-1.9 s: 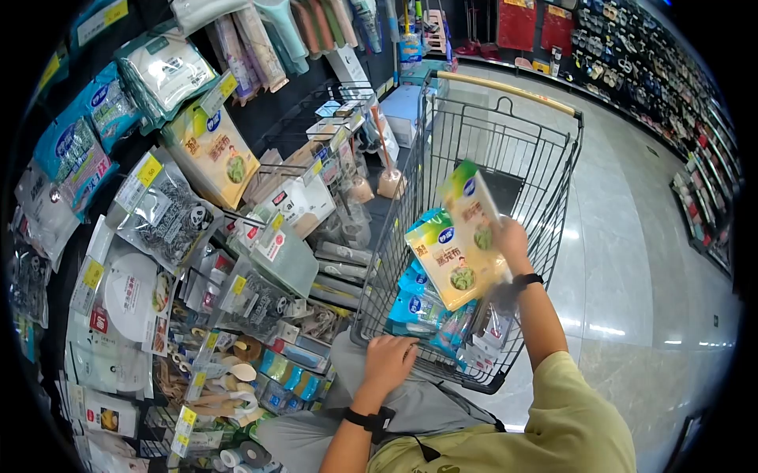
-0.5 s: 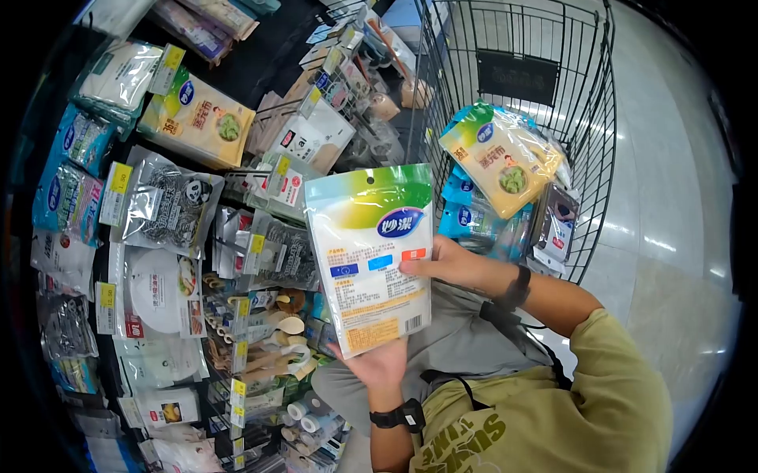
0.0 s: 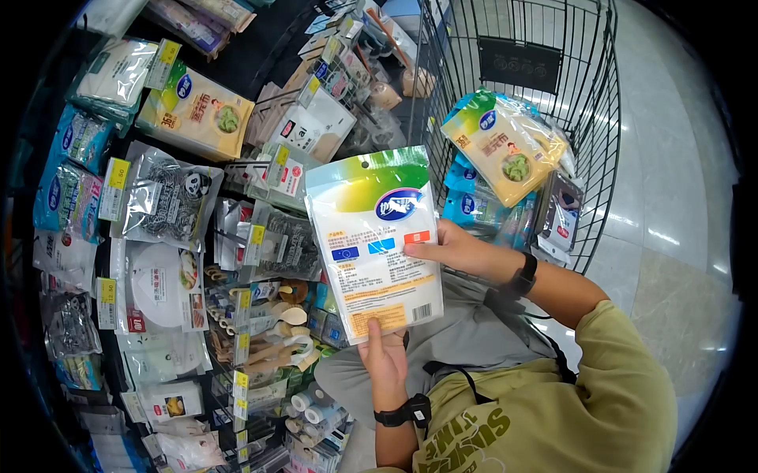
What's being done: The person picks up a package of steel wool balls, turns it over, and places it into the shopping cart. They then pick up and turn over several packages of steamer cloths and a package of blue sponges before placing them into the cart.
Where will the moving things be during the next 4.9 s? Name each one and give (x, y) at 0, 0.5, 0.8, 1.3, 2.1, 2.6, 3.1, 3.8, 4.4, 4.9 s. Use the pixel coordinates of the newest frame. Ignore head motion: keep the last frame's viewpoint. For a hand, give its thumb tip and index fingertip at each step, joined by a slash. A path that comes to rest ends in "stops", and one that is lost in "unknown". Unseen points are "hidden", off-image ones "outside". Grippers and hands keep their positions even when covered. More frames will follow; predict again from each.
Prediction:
yellow-green steamer cloth package: (374, 245) (381, 242) (384, 237) (388, 238) (390, 245) (404, 260) (403, 257) (415, 262) (411, 263) (395, 258)
yellow-green steamer cloth package: (500, 147) (500, 147) (500, 147) (500, 147) (500, 147) (501, 149) (508, 149) (503, 150) (509, 95) (486, 101)
left hand: (370, 321)/(365, 300) (372, 321)/(373, 299) (374, 323)/(378, 297) (366, 329)/(378, 297) (372, 329)/(377, 305) (371, 329)/(385, 306) (384, 322)/(380, 309) (385, 317)/(378, 303) (389, 319)/(378, 306) (381, 325)/(368, 308)
right hand: (407, 250)/(394, 243) (418, 222)/(402, 222) (421, 218)/(403, 218) (422, 214)/(404, 218) (469, 141)/(469, 126) (511, 175)/(530, 150) (524, 180)/(536, 145) (519, 156)/(527, 147) (522, 123)/(532, 109) (504, 134)/(504, 116)

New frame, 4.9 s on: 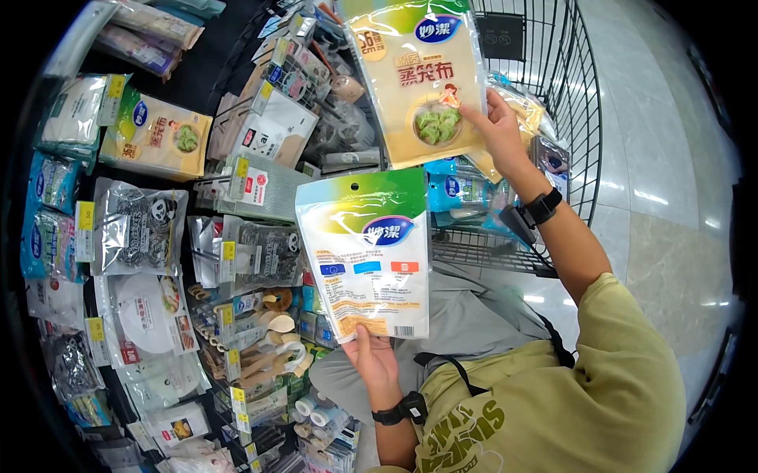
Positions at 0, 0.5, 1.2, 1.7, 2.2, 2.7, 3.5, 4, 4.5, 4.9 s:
yellow-green steamer cloth package: (366, 255) (365, 255) (364, 253) (358, 310) (352, 232) (335, 234) hidden hidden hidden hidden
yellow-green steamer cloth package: (417, 73) (397, 108) (399, 102) (378, 235) (379, 286) (333, 302) (343, 323) (348, 316) hidden hidden
yellow-green steamer cloth package: (515, 128) (515, 128) (515, 128) (515, 128) (515, 128) (515, 128) (471, 118) (404, 110) (312, 329) (333, 346)
left hand: (359, 327)/(345, 311) (359, 327)/(345, 309) (360, 324)/(343, 307) (384, 331)/(356, 308) (356, 315)/(346, 301) (342, 328)/(320, 310) (345, 332)/(341, 314) (345, 326)/(341, 310) (342, 336)/(344, 316) (346, 343)/(359, 319)
right hand: (462, 108)/(462, 90) (436, 150)/(431, 127) (428, 157)/(428, 133) (395, 315)/(379, 283) (410, 344)/(389, 331) (383, 291)/(377, 258) (501, 138)/(514, 116) (459, 140)/(463, 128) (403, 372)/(384, 364) (398, 336)/(393, 280)

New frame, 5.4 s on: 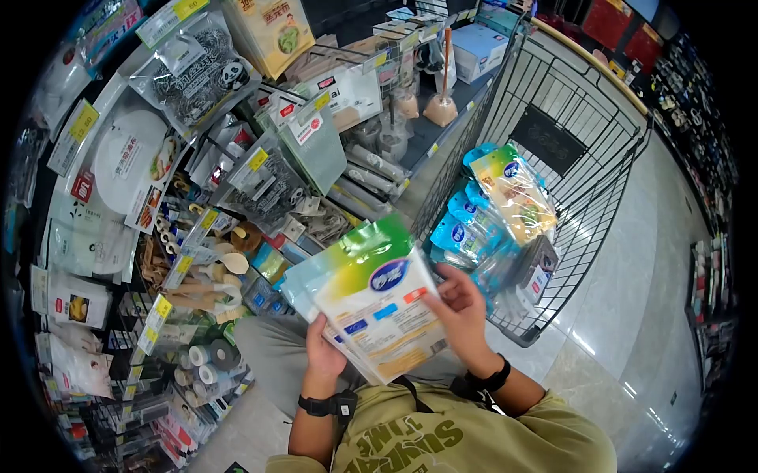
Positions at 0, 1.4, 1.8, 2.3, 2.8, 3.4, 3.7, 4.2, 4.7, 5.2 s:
yellow-green steamer cloth package: hidden hidden hidden hidden hidden hidden hidden hidden (359, 254) (377, 275)
yellow-green steamer cloth package: (514, 194) (517, 188) (536, 152) (386, 313) (374, 324) (375, 325) (369, 315) (347, 340) hidden hidden
left hand: (315, 315)/(335, 294) (352, 311)/(339, 293) (349, 314)/(337, 294) (329, 316)/(327, 299) (348, 331)/(336, 305) (331, 333)/(338, 300) (307, 295)/(338, 269) (267, 346)/(285, 299) (279, 328)/(304, 279) (346, 294)/(352, 280)
right hand: (425, 299)/(435, 269) (515, 231)/(530, 199) (562, 191)/(558, 180) (440, 346)/(431, 333) (433, 370)/(433, 357) (453, 341)/(453, 312) (442, 287)/(383, 328) (404, 353)/(373, 346) (461, 298)/(482, 245) (441, 286)/(443, 266)

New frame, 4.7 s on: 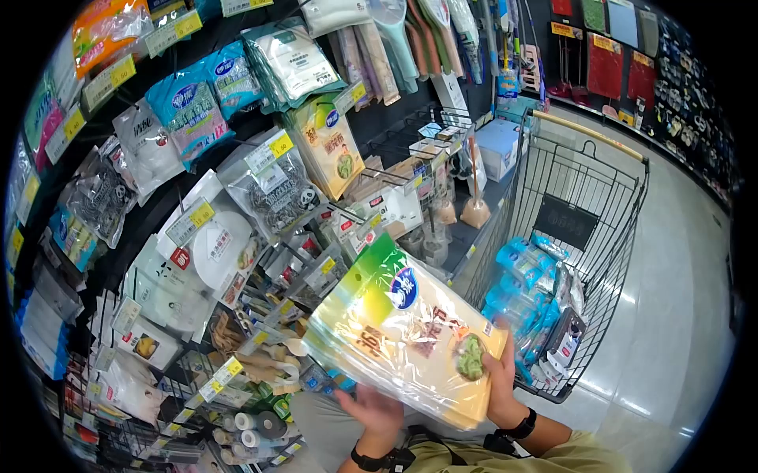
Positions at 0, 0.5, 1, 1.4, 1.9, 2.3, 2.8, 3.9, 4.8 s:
yellow-green steamer cloth package: (405, 331) (421, 352) (459, 311) (440, 258) (402, 179) (383, 156) (384, 151) (388, 150) (386, 142)
yellow-green steamer cloth package: hidden hidden (415, 359) (433, 344) (416, 280) (388, 253) (384, 241) (387, 238) (385, 231)
left hand: (345, 379)/(366, 348) (395, 365)/(400, 357) (401, 349)/(398, 339) (407, 311)/(412, 301) (399, 256)/(399, 251) (372, 236)/(370, 227) (372, 227)/(369, 218) (377, 229)/(374, 215) (375, 220)/(375, 214)
right hand: (480, 359)/(496, 321) (468, 356)/(470, 342) (494, 322)/(495, 310) (472, 260)/(468, 250) (424, 166)/(421, 162) (404, 148)/(398, 144) (400, 140)/(395, 139) (391, 106)/(388, 106) (380, 86)/(378, 85)

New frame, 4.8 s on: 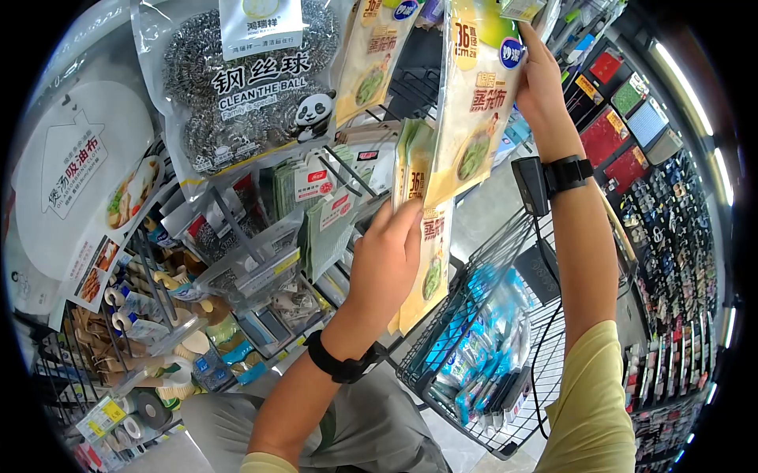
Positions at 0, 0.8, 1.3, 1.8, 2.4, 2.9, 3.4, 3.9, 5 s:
yellow-green steamer cloth package: (476, 97) (413, 75) (423, 97) (402, 46) (379, 48) stops
yellow-green steamer cloth package: (426, 246) (431, 253) (405, 315) (386, 325) (395, 358) (480, 294) (449, 242) (446, 223) (466, 101)
yellow-green steamer cloth package: hidden hidden hidden hidden hidden (448, 414) (438, 383) (435, 365) (446, 242)
left hand: (417, 218)/(417, 205) (418, 232)/(409, 214) (399, 309)/(395, 287) (383, 321)/(376, 298) (399, 412)/(338, 364) (427, 391)/(420, 361) (417, 352)/(402, 341) (415, 338)/(400, 328) (433, 226)/(421, 213)
right hand: (526, 28)/(511, 22) (450, 3)/(443, 15) (478, 41)/(460, 25) (370, 19)/outside (456, 394)/(471, 319) (544, 323)/(557, 285) (544, 297)/(557, 262) (538, 182)/(528, 171) (518, 35)/(499, 31)

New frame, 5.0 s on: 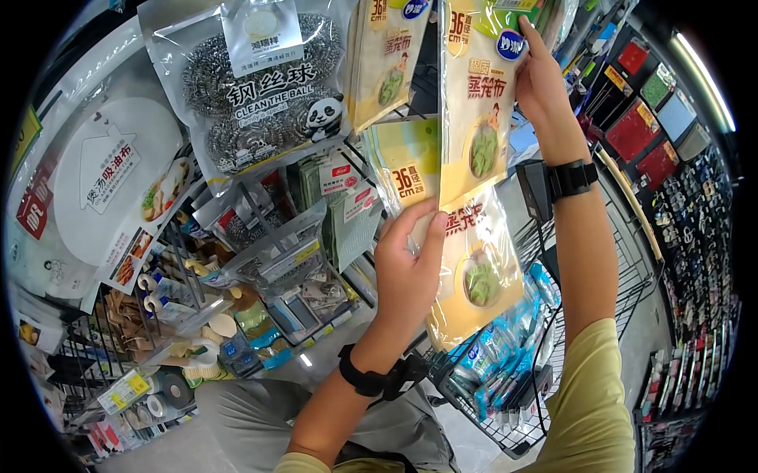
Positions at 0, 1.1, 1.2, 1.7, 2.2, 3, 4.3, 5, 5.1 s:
yellow-green steamer cloth package: (480, 95) (487, 89) (480, 87) (481, 88) (470, 82) (392, 49) stops
yellow-green steamer cloth package: (456, 234) (438, 213) (438, 214) (439, 219) (435, 217) (426, 283) (507, 396) (530, 183) (506, 157)
yellow-green steamer cloth package: hidden hidden hidden hidden hidden hidden (417, 455) (488, 333) (493, 308)
left hand: (442, 219)/(433, 206) (436, 203)/(434, 193) (435, 205)/(434, 195) (435, 216)/(433, 202) (430, 215)/(426, 195) (405, 294)/(406, 265) (441, 437)/(438, 417) (466, 288)/(455, 292) (458, 257)/(455, 266)
right hand: (524, 25)/(506, 22) outside outside (518, 11)/(512, 3) (518, 6)/outside (446, 2)/(467, 3) (558, 409)/(558, 389) (587, 125)/(570, 114) (559, 88)/(541, 86)

